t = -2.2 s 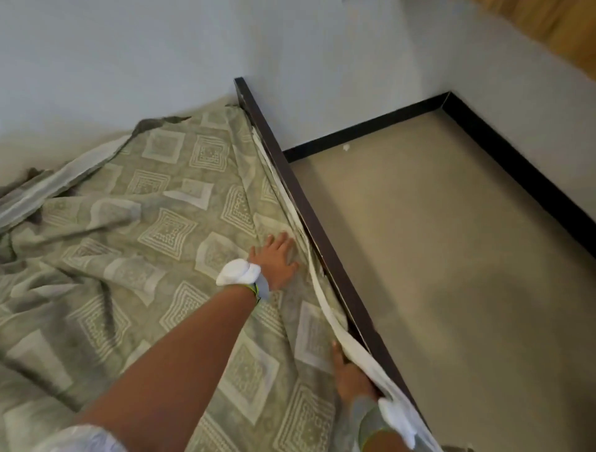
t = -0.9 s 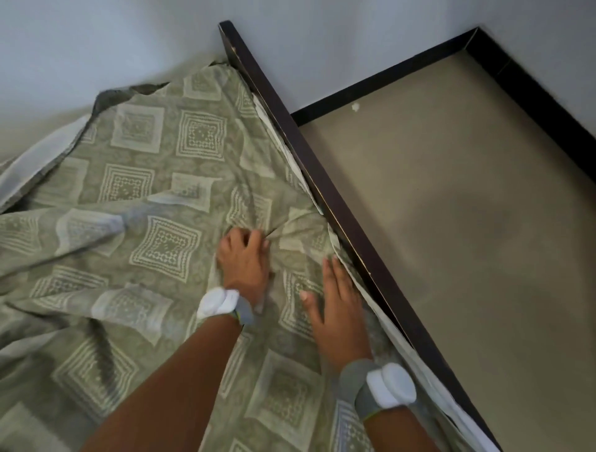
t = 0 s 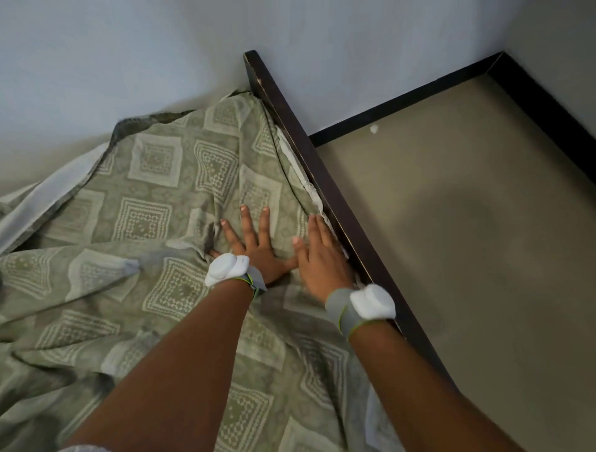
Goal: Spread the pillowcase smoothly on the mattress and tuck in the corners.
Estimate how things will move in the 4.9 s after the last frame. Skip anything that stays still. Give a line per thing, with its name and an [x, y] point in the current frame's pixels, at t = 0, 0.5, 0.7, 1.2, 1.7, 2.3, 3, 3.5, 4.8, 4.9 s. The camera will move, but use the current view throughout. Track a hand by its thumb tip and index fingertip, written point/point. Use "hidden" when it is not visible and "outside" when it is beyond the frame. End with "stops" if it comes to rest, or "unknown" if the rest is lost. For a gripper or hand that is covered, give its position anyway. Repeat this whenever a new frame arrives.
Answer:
green diamond-patterned sheet: [168, 275] [167, 260] [162, 250] [162, 238] [170, 249] [193, 329] [237, 391] [259, 436] outside outside
left hand: [300, 246]/[264, 206] [285, 233]/[262, 203] [266, 198]/[248, 171] [282, 205]/[248, 175] [286, 208]/[253, 177] [332, 355]/[309, 308] outside outside outside outside
right hand: [295, 236]/[313, 211] [274, 213]/[301, 194] [261, 187]/[280, 165] [256, 157]/[290, 152] [251, 173]/[272, 149] [361, 402]/[393, 360] outside outside outside outside

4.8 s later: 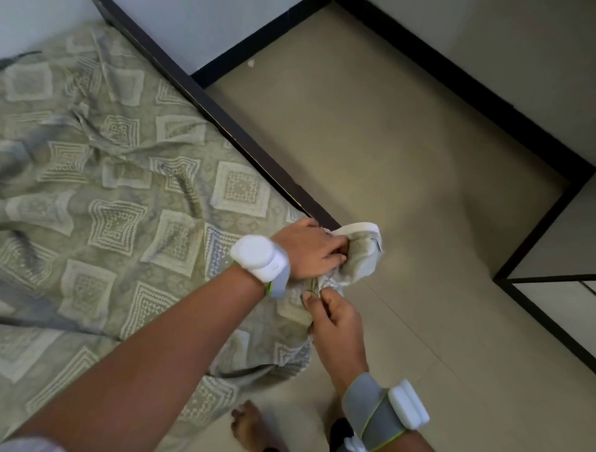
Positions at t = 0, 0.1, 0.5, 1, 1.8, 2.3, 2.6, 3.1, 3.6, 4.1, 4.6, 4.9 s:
green diamond-patterned sheet: [126, 224] [128, 222] [142, 216] [149, 223] [173, 245] [189, 239] [176, 234] [179, 231] [171, 230] [127, 232] [77, 264] [63, 276]
left hand: [345, 250]/[339, 250] [346, 255]/[342, 252] [330, 274]/[330, 259] [301, 277]/[312, 272] [342, 286]/[326, 254] [354, 274]/[335, 241] [346, 279]/[325, 249] [338, 278]/[323, 240] [322, 263]/[318, 240] [249, 269]/[242, 232] [144, 397]/[140, 402] outside/[157, 441]
right hand: [308, 293]/[326, 319] [310, 294]/[327, 320] [331, 286]/[316, 268] [325, 304]/[323, 309] [346, 289]/[342, 287] [342, 281]/[333, 276] [344, 274]/[322, 277] [332, 280]/[320, 283] [322, 291]/[323, 276] [273, 281]/[292, 255] [173, 398]/[181, 382] [188, 438]/[192, 417]

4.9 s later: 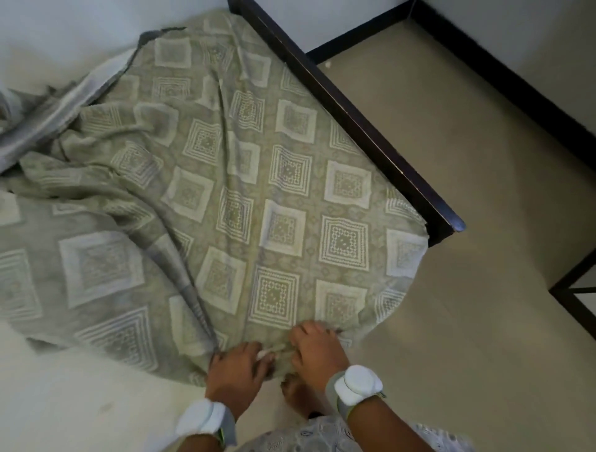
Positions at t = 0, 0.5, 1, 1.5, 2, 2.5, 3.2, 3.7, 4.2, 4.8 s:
green diamond-patterned sheet: [214, 200] [174, 201] [129, 191] [87, 184] outside outside hidden hidden hidden hidden
left hand: [274, 353]/[264, 352] [126, 285]/[128, 276] outside outside outside outside unknown
right hand: [296, 351]/[295, 338] [160, 319]/[164, 306] [116, 269]/[125, 259] [45, 286]/[78, 243] outside outside outside unknown

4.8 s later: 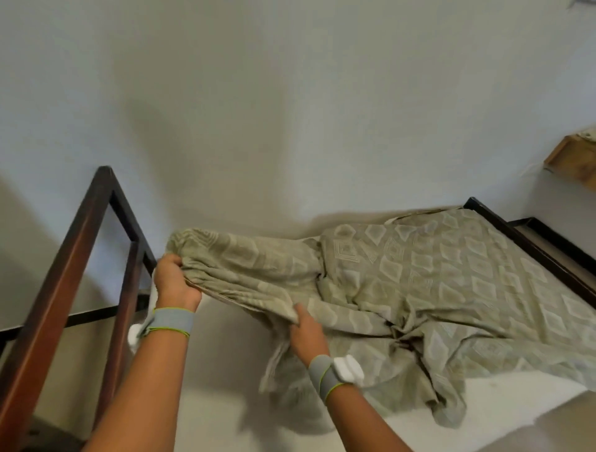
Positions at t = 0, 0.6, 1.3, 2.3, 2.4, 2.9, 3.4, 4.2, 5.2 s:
green diamond-patterned sheet: [410, 308] [367, 309] [313, 315] [386, 401] [401, 427] outside outside [369, 343] [369, 343]
left hand: [191, 257]/[196, 240] [213, 312]/[224, 313] [121, 231]/[126, 229] [172, 422]/[185, 411] [159, 436]/[174, 421] outside outside outside [306, 301]/[308, 303]
right hand: [290, 326]/[289, 307] [241, 373]/[251, 339] [151, 356]/[147, 353] outside/[230, 404] outside/[244, 424] outside outside outside [375, 301]/[369, 300]

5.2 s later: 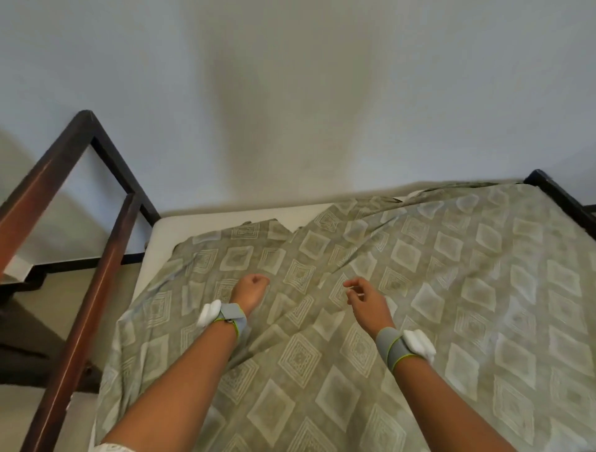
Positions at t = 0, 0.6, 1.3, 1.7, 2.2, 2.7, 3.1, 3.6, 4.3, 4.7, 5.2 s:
green diamond-patterned sheet: [363, 322] [329, 276] [346, 283] [357, 278] [358, 234] [352, 252] [376, 264] [397, 277] [409, 251] [398, 256] [387, 264]
left hand: [267, 278]/[271, 281] [301, 270]/[279, 246] [328, 284]/[325, 270] [344, 264]/[336, 263] [295, 193]/[293, 195] [334, 224]/[315, 206] [378, 275]/[361, 251] [387, 269]/[363, 248] [437, 228]/[415, 205] [416, 204]/[398, 194] [409, 202]/[394, 197]
right hand: [349, 289]/[343, 287] [342, 252]/[342, 232] [370, 279]/[372, 271] [352, 248]/[360, 236] [357, 192]/[359, 184] [362, 239]/[366, 232] [401, 283]/[411, 259] [410, 279]/[408, 262] [442, 205]/[442, 195] [432, 197]/[430, 195] [422, 211]/[420, 202]

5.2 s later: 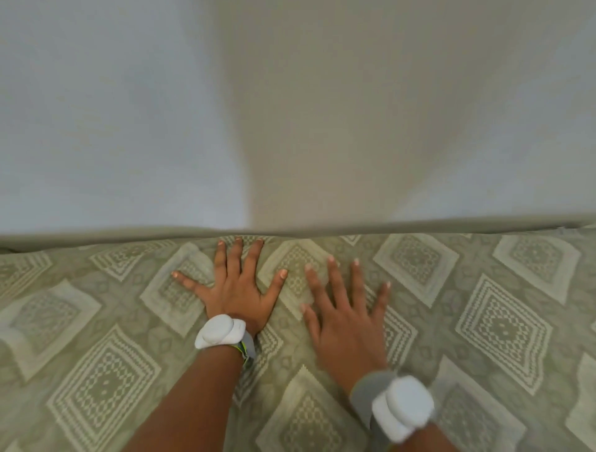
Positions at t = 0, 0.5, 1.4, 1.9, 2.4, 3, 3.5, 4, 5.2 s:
green diamond-patterned sheet: [289, 345] [281, 351] [120, 406] [120, 406] [97, 398] [101, 397] [108, 394] [93, 403] [13, 353]
left hand: [282, 267]/[258, 239] [274, 332]/[253, 278] unknown
right hand: [308, 304]/[315, 268] [291, 344]/[287, 307] unknown

